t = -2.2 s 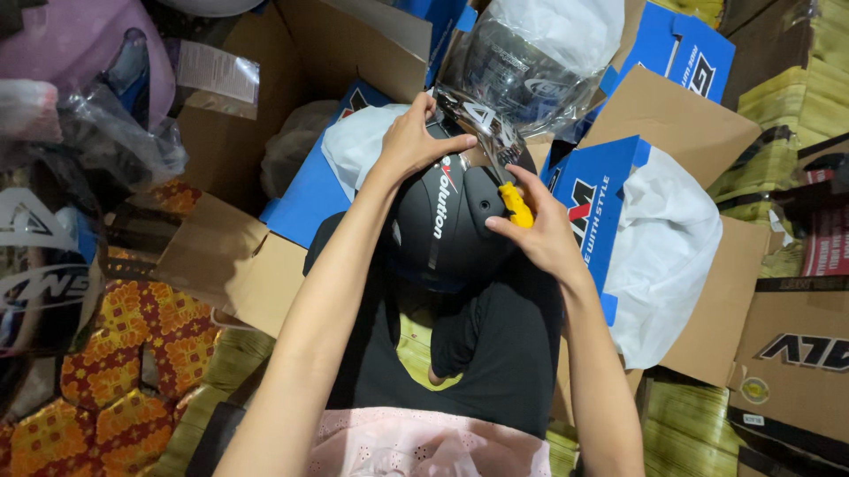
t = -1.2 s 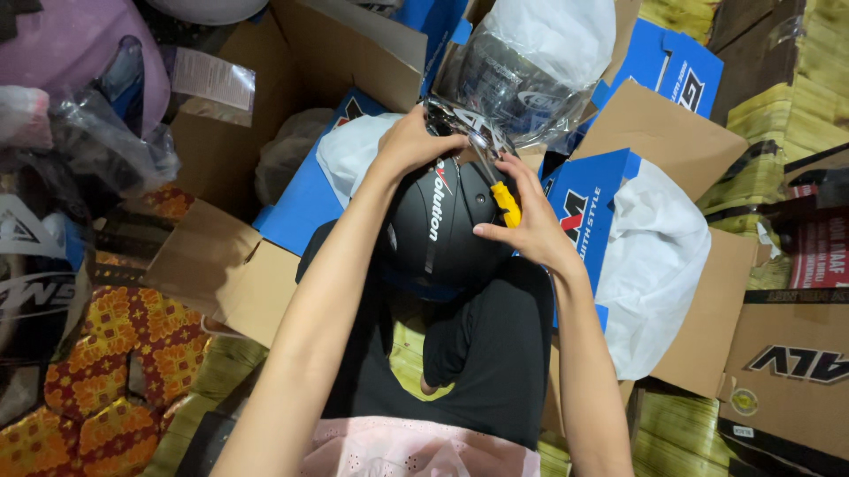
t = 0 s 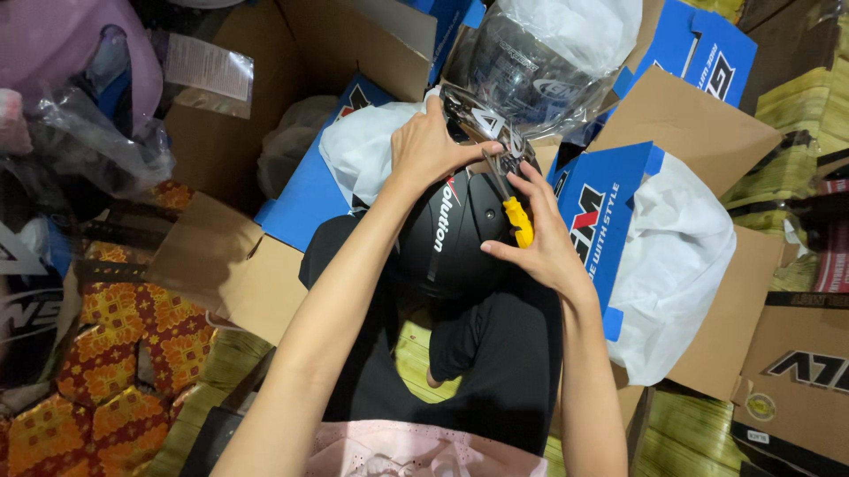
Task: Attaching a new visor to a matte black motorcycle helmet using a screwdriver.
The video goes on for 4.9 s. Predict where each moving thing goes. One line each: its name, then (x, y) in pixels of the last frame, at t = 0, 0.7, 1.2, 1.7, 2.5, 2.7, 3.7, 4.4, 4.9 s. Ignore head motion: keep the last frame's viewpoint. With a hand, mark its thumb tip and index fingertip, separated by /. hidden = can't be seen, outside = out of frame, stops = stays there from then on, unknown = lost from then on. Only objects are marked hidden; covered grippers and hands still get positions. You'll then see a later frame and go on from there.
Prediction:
matte black motorcycle helmet: (456, 209) (463, 224) (470, 215) (484, 196) (449, 204) (449, 210) (455, 224) (452, 224) (449, 219)
yellow-handled screwdriver: (512, 208) (520, 201) (537, 205) (544, 190) (580, 166) (577, 170) (509, 174) stops
tinted visor with white logo film: (487, 125) (500, 132) (505, 133) (504, 121) (467, 123) (467, 127) (473, 135) (471, 133) (467, 128)
left hand: (505, 156)/(444, 121) (500, 138)/(466, 91) (506, 241)/(493, 182) (498, 223)/(483, 169) (502, 219)/(480, 162) (500, 222)/(480, 165) (502, 232)/(484, 178) (500, 231)/(482, 177) (498, 225)/(478, 173)
right hand: (480, 257)/(508, 183) (487, 255)/(512, 183) (508, 243)/(541, 164) (531, 193)/(540, 187) (559, 176)/(558, 167) (547, 171)/(553, 162) (481, 200)/(488, 194) (487, 204)/(488, 196) (489, 197)/(492, 197)

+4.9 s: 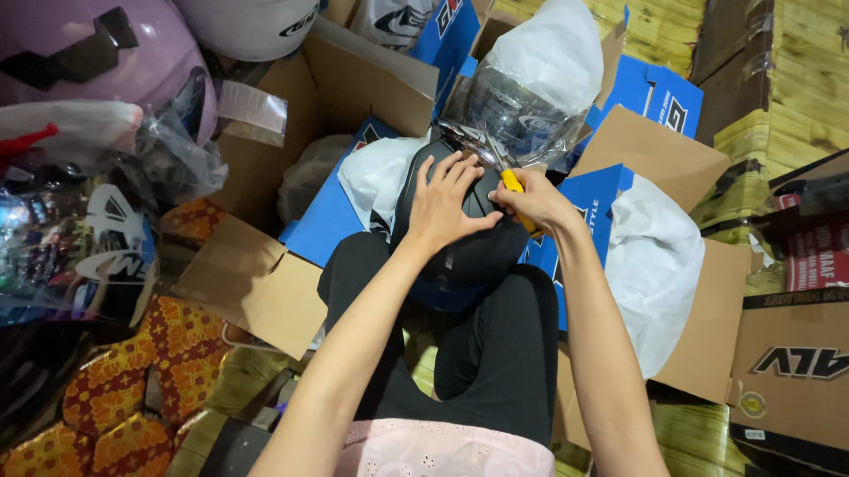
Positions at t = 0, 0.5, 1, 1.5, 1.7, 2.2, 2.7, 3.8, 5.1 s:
yellow-handled screwdriver: (512, 184) (513, 184) (554, 197) (593, 159) (584, 176) (574, 185) (563, 178) (537, 157) (544, 164)
left hand: (504, 222)/(485, 180) (508, 222)/(486, 178) (515, 224)/(490, 182) (511, 225)/(487, 181) (510, 227)/(487, 185) (512, 224)/(488, 184) (512, 225)/(488, 184) (516, 218)/(492, 176) (524, 222)/(495, 159)
right hand: (494, 203)/(496, 204) (491, 199)/(496, 197) (546, 189)/(542, 187) (604, 173)/(634, 141) (600, 181)/(638, 148) (591, 187)/(620, 165) (573, 180)/(600, 156) (550, 167)/(539, 148) (548, 127)/(577, 142)

